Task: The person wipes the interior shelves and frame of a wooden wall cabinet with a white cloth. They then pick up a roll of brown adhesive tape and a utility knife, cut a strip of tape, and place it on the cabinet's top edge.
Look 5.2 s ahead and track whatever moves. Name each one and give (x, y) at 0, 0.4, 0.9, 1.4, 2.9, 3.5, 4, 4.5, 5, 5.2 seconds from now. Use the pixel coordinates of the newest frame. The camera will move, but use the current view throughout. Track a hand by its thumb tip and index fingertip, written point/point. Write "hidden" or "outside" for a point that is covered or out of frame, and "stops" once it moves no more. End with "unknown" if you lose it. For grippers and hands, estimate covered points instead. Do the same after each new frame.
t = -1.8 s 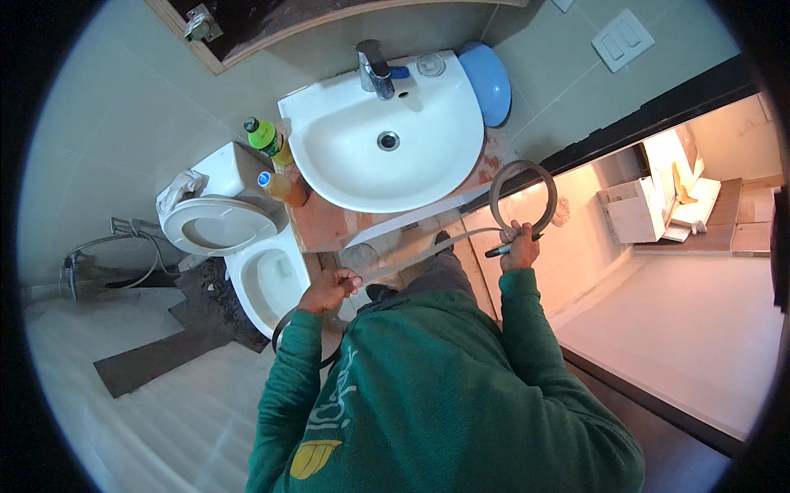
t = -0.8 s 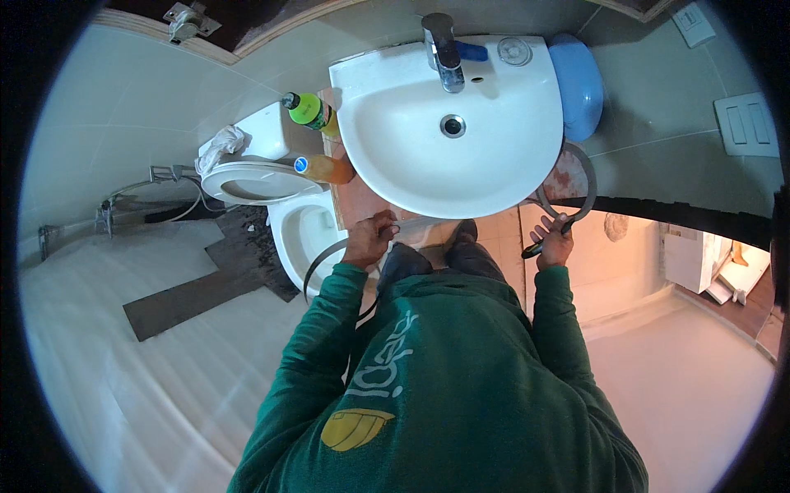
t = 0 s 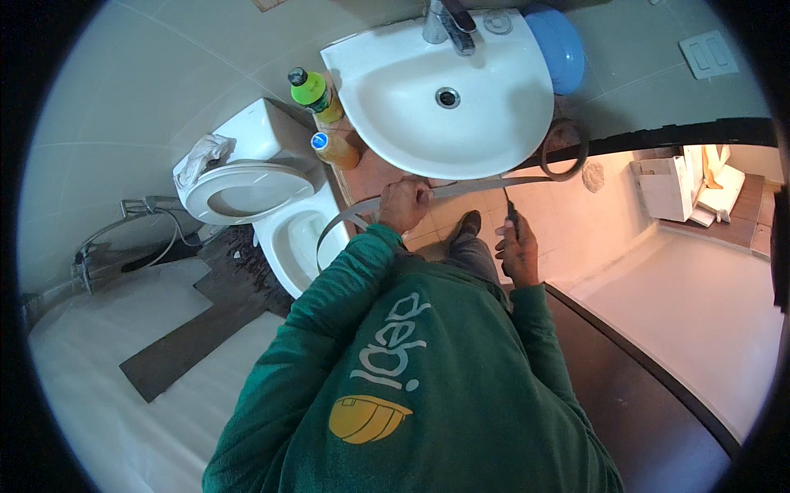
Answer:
roll of brown edging tape: (564, 150) (481, 200) (467, 212) (492, 220) (703, 138) outside outside outside (623, 109) (612, 160)
black utility knife: (512, 232) (539, 222) (544, 255) (540, 230) (682, 177) outside outside (627, 16) (617, 161) (596, 195)
left hand: (429, 194)/(427, 191) (455, 212)/(451, 210) (420, 266)/(414, 270) (474, 272)/(470, 273) (196, 397)/(181, 390) (290, 313)/(296, 314) (326, 270)/(332, 272) (349, 270)/(353, 271) (315, 313)/(321, 313) (323, 313)/(329, 313)
right hand: (510, 222)/(509, 213) (540, 209)/(539, 203) (546, 241)/(543, 240) (528, 229)/(523, 226) (668, 183)/(675, 166) (577, 2)/outside outside (610, 5)/outside (613, 159)/(622, 140) (596, 196)/(600, 179)

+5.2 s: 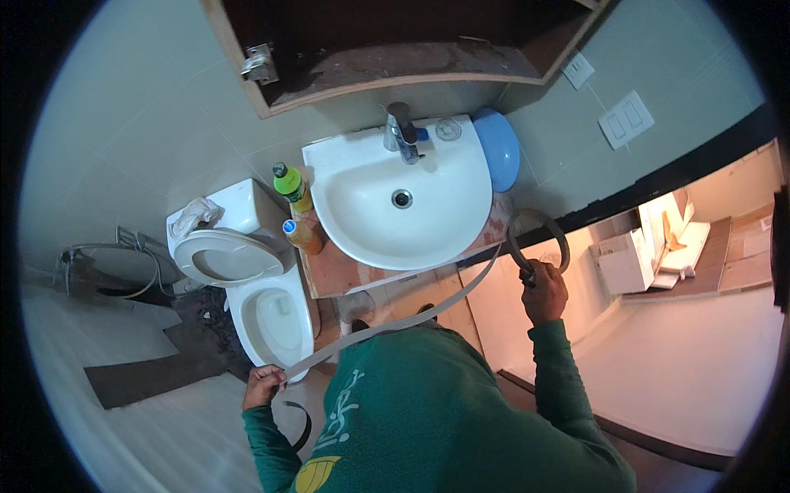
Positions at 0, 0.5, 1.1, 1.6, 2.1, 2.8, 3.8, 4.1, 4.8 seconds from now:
roll of brown edging tape: (538, 243) (507, 228) (502, 227) (499, 233) (495, 233) (497, 230) (504, 230) stops
black utility knife: (528, 276) (508, 267) (496, 260) (409, 314) (374, 316) (406, 320) (413, 324) (391, 319) (374, 298)
left hand: (279, 375)/(284, 376) (298, 360)/(301, 363) (330, 348)/(332, 351) (342, 332)/(343, 334) (346, 335)/(346, 336) (360, 290)/(357, 287) (358, 282)/(358, 279) (357, 277)/(353, 275) (364, 275)/(356, 272)
right hand: (528, 278)/(531, 262) (502, 265)/(500, 252) (499, 268)/(496, 243) (395, 315)/(390, 304) (358, 333)/(358, 315) (394, 317)/(394, 320) (409, 331)/(407, 322) (386, 327)/(388, 324) (363, 305)/(374, 303)

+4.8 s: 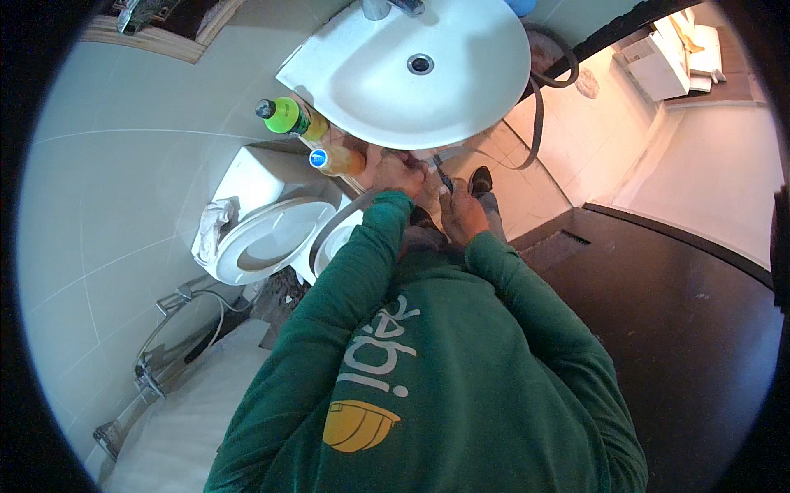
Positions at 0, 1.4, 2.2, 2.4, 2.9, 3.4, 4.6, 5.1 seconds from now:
black utility knife: (448, 182) (431, 182) (434, 192) (438, 185) (439, 177) (436, 176) (465, 205) (518, 210)
left hand: (423, 164)/(412, 165) (419, 167)/(410, 170) (420, 163)/(414, 168) (421, 163)/(413, 167) (421, 163)/(414, 167) (420, 164)/(414, 165) (425, 165)/(417, 169) (436, 197)/(436, 190)
right hand: (442, 196)/(451, 188) (436, 196)/(443, 186) (440, 202)/(445, 195) (442, 202)/(448, 190) (439, 194)/(447, 185) (438, 193)/(444, 184) (457, 220)/(467, 211) (506, 208)/(506, 200)

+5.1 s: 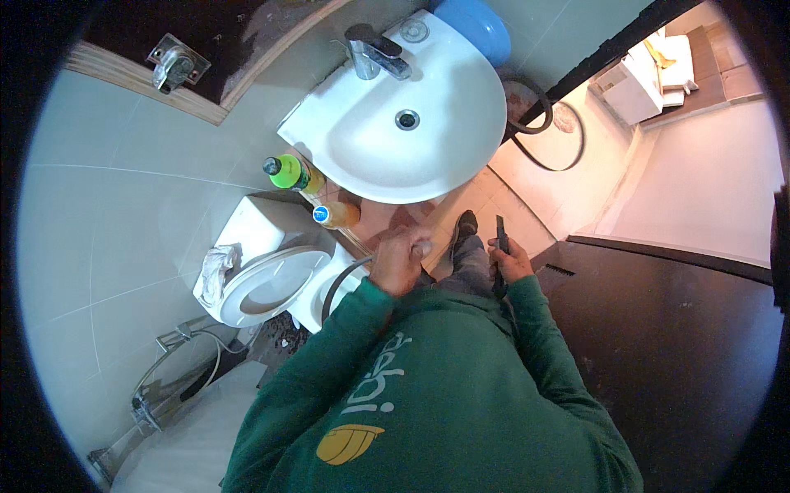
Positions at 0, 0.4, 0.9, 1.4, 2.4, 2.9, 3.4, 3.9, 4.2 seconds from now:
black utility knife: (501, 250) (535, 219) (557, 236) (623, 271) (654, 235) (571, 181) (564, 141) outside outside
strip of brown edging tape: (341, 279) (366, 333) (419, 366) (394, 291) (585, 255) (510, 175) (427, 181) (452, 262) (513, 262)
left hand: (425, 245)/(425, 238) (293, 363)/(300, 350) unknown
right hand: (490, 250)/(490, 242) (529, 206)/(522, 198) (577, 241)/(517, 190) (621, 291)/(580, 252) (659, 209)/(643, 202) (580, 165)/(565, 169) (567, 130)/(556, 143) outside outside

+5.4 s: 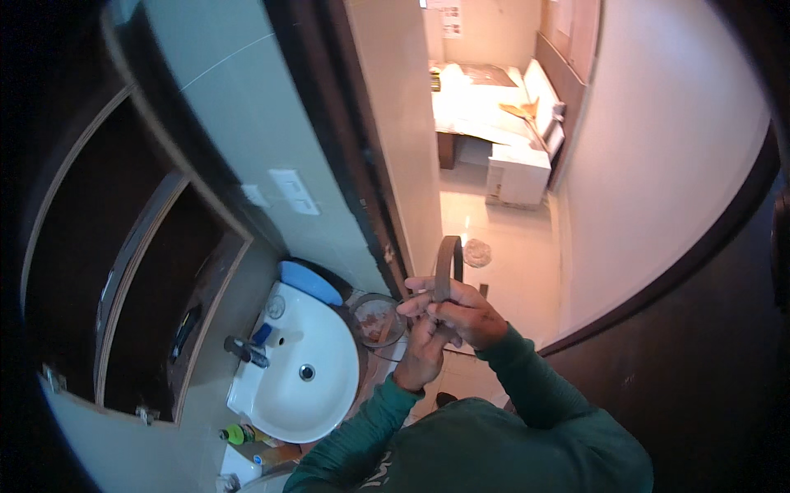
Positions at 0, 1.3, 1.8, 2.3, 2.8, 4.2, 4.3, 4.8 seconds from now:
strip of brown edging tape: (446, 265) (497, 292) (487, 319) (509, 265) (477, 225) (504, 274) (500, 272) (451, 422)
left hand: (448, 321)/(458, 317) (466, 350)/(474, 351) (467, 350)/(478, 347) (511, 298)/(509, 288) (478, 271)/(475, 258) (425, 405)/(446, 333) (419, 413)/(435, 344) (428, 385)/(447, 349)
right hand: (438, 306)/(417, 273) (522, 192)/(509, 177) (616, 166)/(605, 161) (509, 245)/(493, 220) (475, 247)/(461, 209) (551, 160)/(538, 144) (558, 147)/(543, 132) (503, 370)/(460, 354)

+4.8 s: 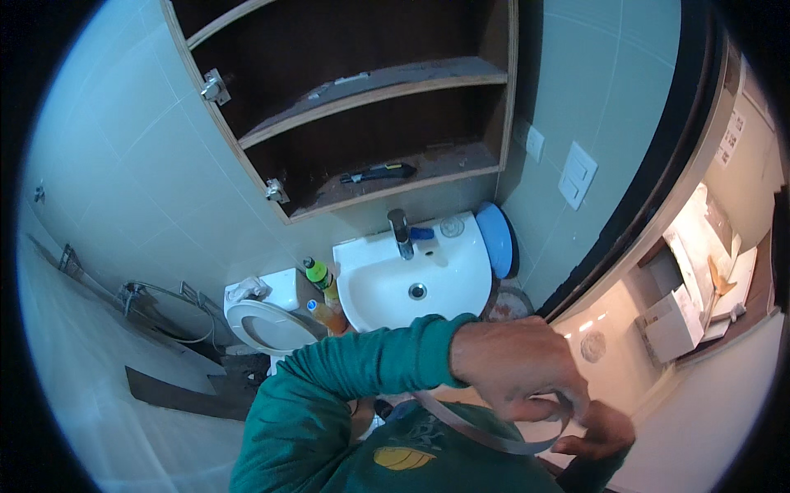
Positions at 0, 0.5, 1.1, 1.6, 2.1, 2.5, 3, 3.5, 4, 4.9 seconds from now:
strip of brown edging tape: (512, 445) (579, 397) (609, 384) (628, 351) (621, 335) (613, 363) (587, 392) (588, 399) (553, 406) (638, 353)
left hand: (550, 409)/(587, 400) (596, 362)/(612, 345) (562, 411)/(557, 406) (583, 378)/(578, 376) (576, 372)/(584, 372) (572, 383)/(569, 392) (506, 401)/(490, 416) (438, 405)/(422, 415) (416, 384)/(416, 377) (593, 386)/(581, 378)
right hand: (574, 449)/(562, 408) (537, 436)/(538, 411) (668, 369)/(674, 353) (617, 354)/(619, 330) (591, 358)/(607, 325) (623, 351)/(635, 322) (658, 359)/(663, 334) (684, 365)/(686, 342) (701, 361)/(707, 342) (618, 362)/(629, 334)

